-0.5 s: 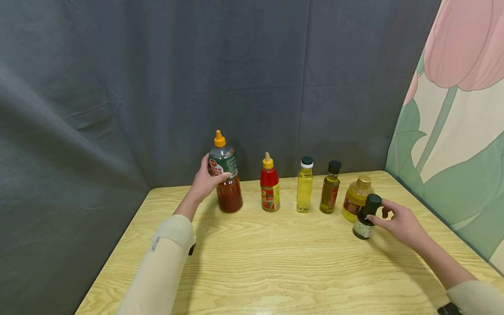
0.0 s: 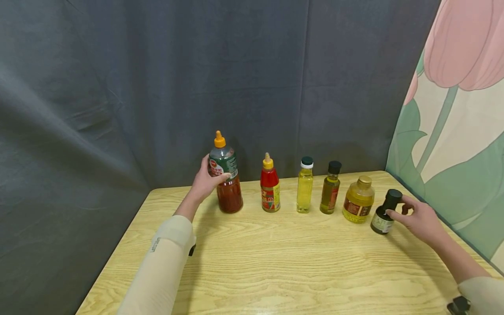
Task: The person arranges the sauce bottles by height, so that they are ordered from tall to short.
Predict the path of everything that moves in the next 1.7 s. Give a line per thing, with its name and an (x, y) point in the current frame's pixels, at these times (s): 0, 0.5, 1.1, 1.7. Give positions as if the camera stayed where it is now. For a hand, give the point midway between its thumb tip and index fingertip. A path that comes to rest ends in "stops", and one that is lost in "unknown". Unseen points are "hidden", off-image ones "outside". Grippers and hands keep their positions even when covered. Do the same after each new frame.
small dark sauce bottle with black cap: (385, 214) (393, 208) stops
right hand: (397, 211) (406, 205) (404, 200) (411, 192)

